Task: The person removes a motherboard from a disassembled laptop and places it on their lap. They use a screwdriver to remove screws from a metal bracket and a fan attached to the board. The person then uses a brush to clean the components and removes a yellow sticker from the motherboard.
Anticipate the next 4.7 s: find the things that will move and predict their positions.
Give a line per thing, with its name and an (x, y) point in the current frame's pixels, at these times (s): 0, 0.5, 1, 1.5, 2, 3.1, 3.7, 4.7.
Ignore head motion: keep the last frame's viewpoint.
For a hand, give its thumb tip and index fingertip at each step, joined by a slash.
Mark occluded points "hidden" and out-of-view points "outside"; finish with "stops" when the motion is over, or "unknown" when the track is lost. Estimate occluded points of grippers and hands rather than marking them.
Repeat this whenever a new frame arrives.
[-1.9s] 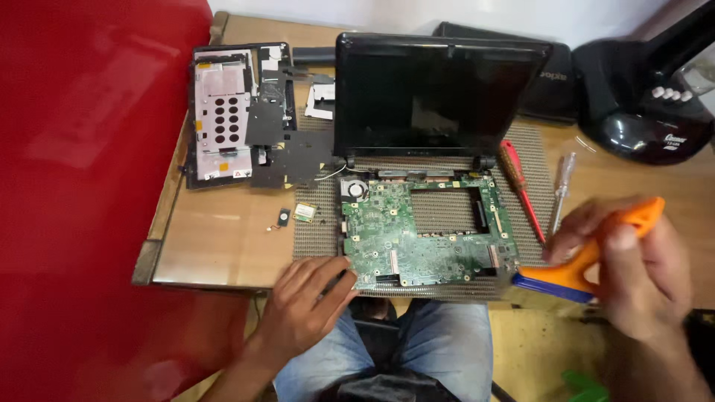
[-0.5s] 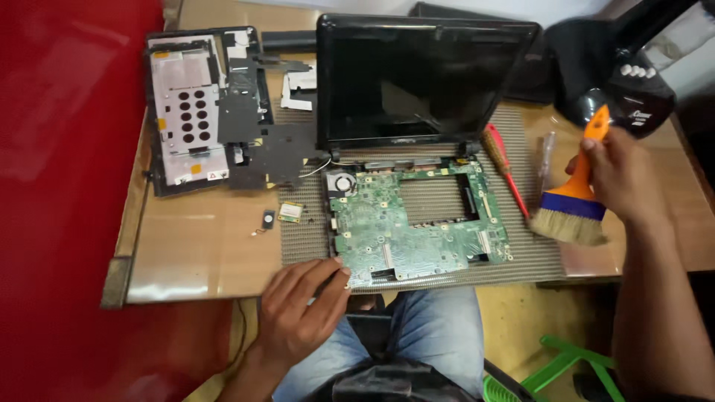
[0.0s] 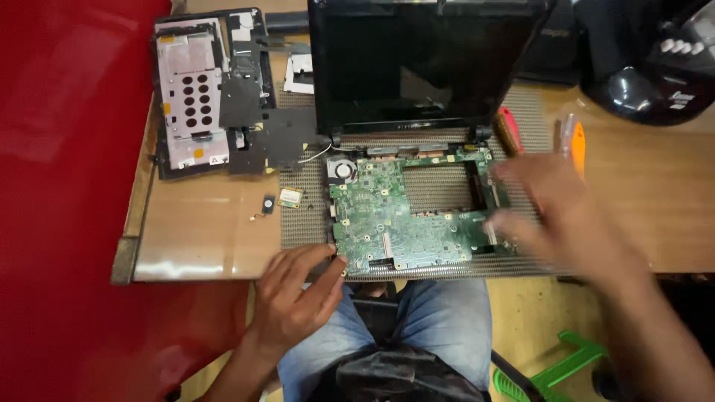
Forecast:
green laptop motherboard: (409, 221) (406, 213) (406, 186) (419, 166) (543, 112) (624, 121) (631, 132) (619, 125)
left hand: (339, 275)/(343, 267) (339, 274)/(332, 274) (344, 277)/(338, 281) (343, 273)/(334, 282) (342, 271)/(336, 273) (345, 271)/(338, 273) (362, 273)/(340, 271) (366, 270)/(343, 280)
right hand: (493, 233)/(499, 178) (436, 269)/(422, 225) (446, 204)/(440, 186) (520, 186)/(505, 171) (603, 163)/(591, 157) (672, 184)/(642, 204) (663, 202)/(633, 222) (660, 201)/(630, 216)

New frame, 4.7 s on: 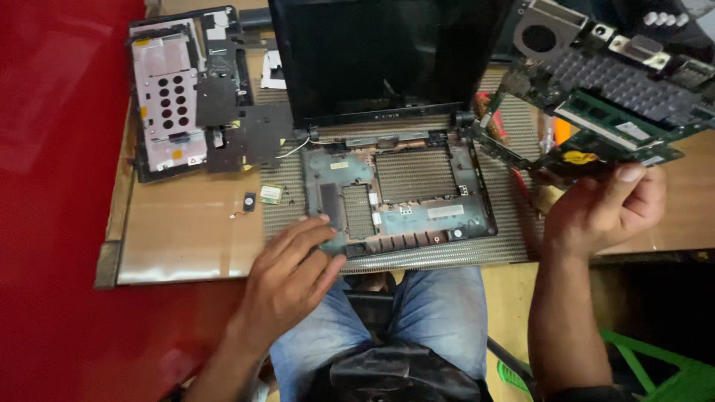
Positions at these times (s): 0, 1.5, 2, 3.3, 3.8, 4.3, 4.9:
green laptop motherboard: (598, 103) (492, 239) (480, 244) (476, 249) (484, 245) stops
left hand: (345, 263)/(322, 274) (381, 258)/(422, 227) (380, 264)/(410, 230) (450, 127)/(450, 130) (447, 149)/(471, 154) (456, 152)/(466, 155) (440, 132)/(475, 137)
right hand: (641, 179)/(614, 197) (550, 263)/(537, 249) (526, 292)/(519, 267) (534, 285)/(521, 265) (523, 277)/(526, 260) (526, 277)/(526, 261) (524, 275)/(547, 231)

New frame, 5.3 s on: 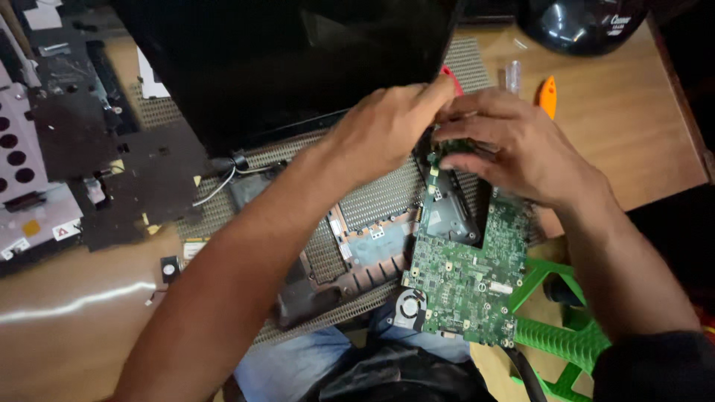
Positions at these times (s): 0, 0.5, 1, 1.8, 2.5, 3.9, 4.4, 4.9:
green laptop motherboard: (471, 246) (467, 246) (473, 247) (473, 247) (470, 248) (476, 245) (481, 251) (496, 190)
left hand: (433, 125)/(438, 120) (419, 120)/(428, 119) (434, 150)/(433, 132) (435, 137)/(426, 146) (423, 147)/(423, 151) (421, 148)/(442, 140) (427, 139)/(446, 140) (422, 138)/(453, 125)
right hand: (445, 176)/(438, 142) (436, 157)/(433, 147) (440, 145)/(440, 138) (442, 146)/(443, 135) (486, 199)/(485, 193) (502, 327)/(479, 252) (504, 295)/(489, 281) (598, 230)/(560, 114)

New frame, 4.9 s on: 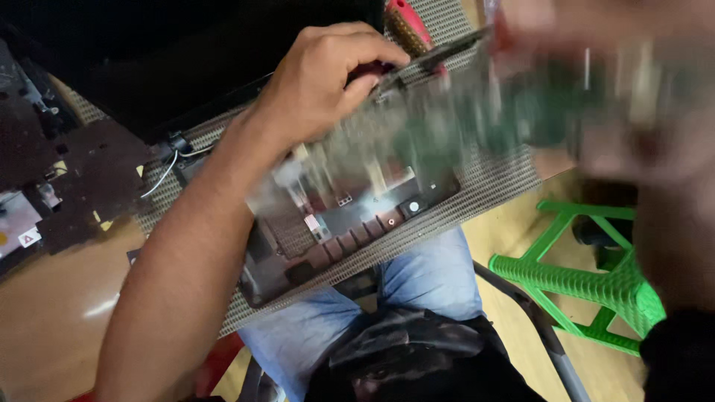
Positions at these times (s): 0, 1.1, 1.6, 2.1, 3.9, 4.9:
green laptop motherboard: (458, 128) (404, 42) (407, 27) (517, 154) (486, 186) (395, 206)
left hand: (378, 84)/(407, 62) (389, 66)/(389, 43) (385, 66)/(390, 57) (386, 96)/(388, 83) (385, 86)/(394, 75) (387, 89)/(398, 92)
right hand: (570, 157)/(511, 18) (560, 149)/(544, 146) unknown

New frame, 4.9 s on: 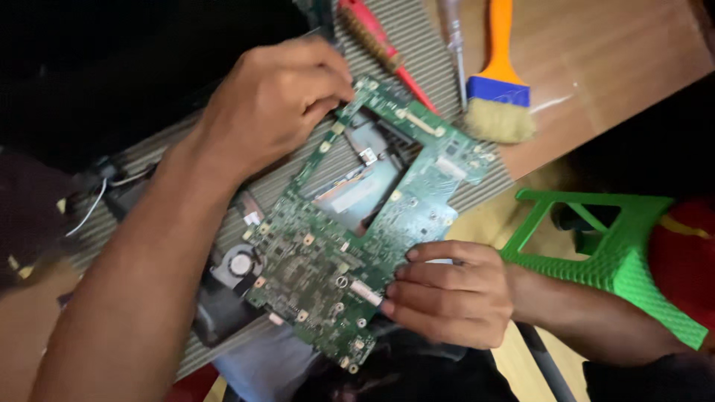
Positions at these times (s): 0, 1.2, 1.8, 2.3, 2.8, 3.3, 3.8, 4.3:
clear-handled screwdriver: (456, 47) hidden (536, 88) (438, 131) (436, 127) (421, 136) stops
left hand: (341, 101)/(353, 104) (337, 104)/(350, 103) (354, 130)/(350, 104) (357, 132)/(353, 99) (351, 126)/(352, 102) (368, 133)/(353, 93) (370, 124)/(351, 101) (369, 121)/(351, 104)
right hand: (405, 326)/(384, 316) outside/(612, 2) (542, 136)/(528, 102) (489, 154)/(467, 134) (485, 145)/(461, 128) (475, 177)/(442, 139) (465, 185)/(444, 141) (451, 192)/(444, 144)

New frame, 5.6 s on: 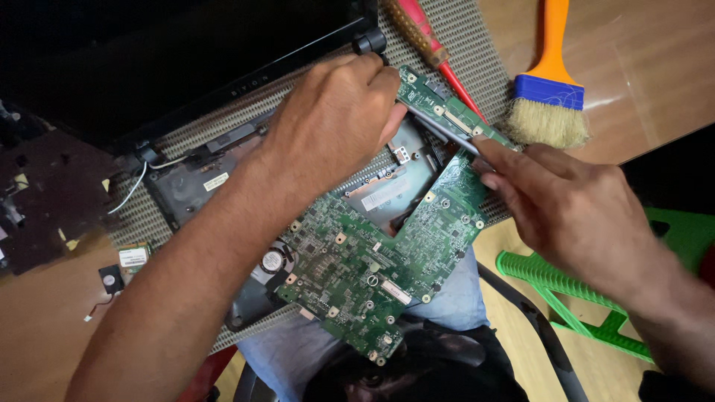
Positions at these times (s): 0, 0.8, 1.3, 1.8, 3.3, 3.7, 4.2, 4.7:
green laptop motherboard: (388, 231) (385, 232) (385, 233) (387, 230) (384, 224) (393, 215) (401, 222) (406, 246)
clear-handled screwdriver: (458, 138) (460, 138) (454, 142) (500, 134) (508, 145) (507, 145) (532, 130) (621, 35)
left hand: (403, 121)/(386, 103) (403, 121)/(383, 105) (390, 116)/(378, 104) (384, 98)/(393, 88) (411, 166)/(346, 80) (439, 304)/(374, 198) (440, 316)/(394, 216) (445, 339)/(407, 224)
right hand: (488, 193)/(482, 143) (494, 184)/(480, 145) (488, 192)/(479, 142) (488, 190)/(508, 135) (484, 211)/(513, 158) (483, 204)/(510, 151) (500, 214)/(536, 154) (619, 86)/(631, 59)

